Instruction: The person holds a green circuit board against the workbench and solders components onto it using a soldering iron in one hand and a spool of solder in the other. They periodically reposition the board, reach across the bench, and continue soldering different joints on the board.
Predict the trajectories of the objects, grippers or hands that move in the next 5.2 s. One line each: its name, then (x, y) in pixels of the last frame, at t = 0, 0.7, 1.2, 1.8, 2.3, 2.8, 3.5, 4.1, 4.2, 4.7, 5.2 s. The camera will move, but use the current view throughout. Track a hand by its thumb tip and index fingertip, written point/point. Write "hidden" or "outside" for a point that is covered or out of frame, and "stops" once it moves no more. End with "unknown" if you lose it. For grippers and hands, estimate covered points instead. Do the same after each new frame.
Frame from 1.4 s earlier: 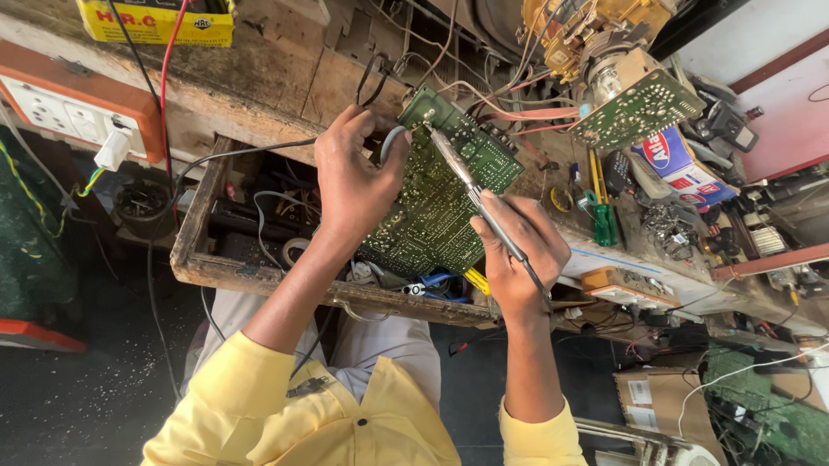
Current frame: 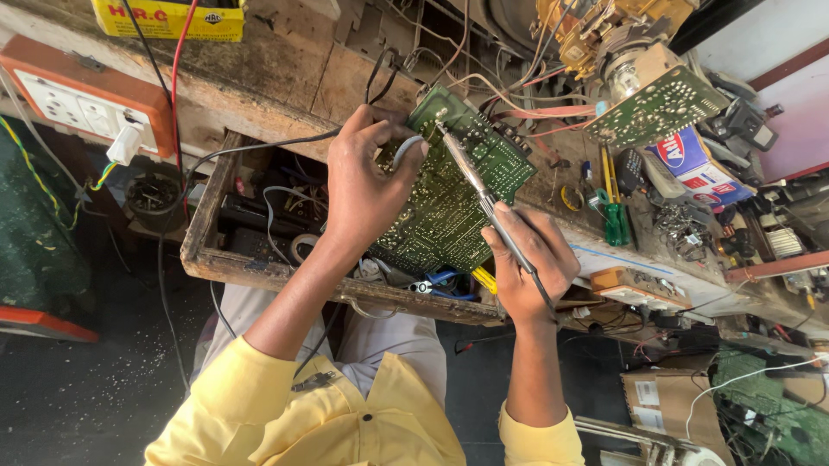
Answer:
soldering iron: (488, 205) (383, 291) (403, 272) (504, 221) (481, 208) (481, 203) (478, 203) (474, 201) stops
small grey-white solder spool: (407, 151) (178, 278) (83, 328) (399, 150) (399, 142) (397, 143) (395, 141) (394, 138) stops
left hand: (420, 148)/(414, 141) (184, 296)/(177, 280) (95, 309)/(86, 315) (414, 145)/(405, 141) (414, 138)/(406, 136) (413, 139)/(405, 140) (412, 137)/(403, 139) (409, 132)/(398, 137) stops
right hand: (484, 228)/(502, 205) (407, 315)/(413, 292) (416, 294)/(436, 270) (505, 243)/(527, 228) (480, 229)/(500, 213) (481, 227)/(502, 210) (478, 226)/(499, 210) (467, 225)/(484, 206) (472, 221)/(491, 200) (467, 221)/(484, 198) (467, 215)/(487, 194)

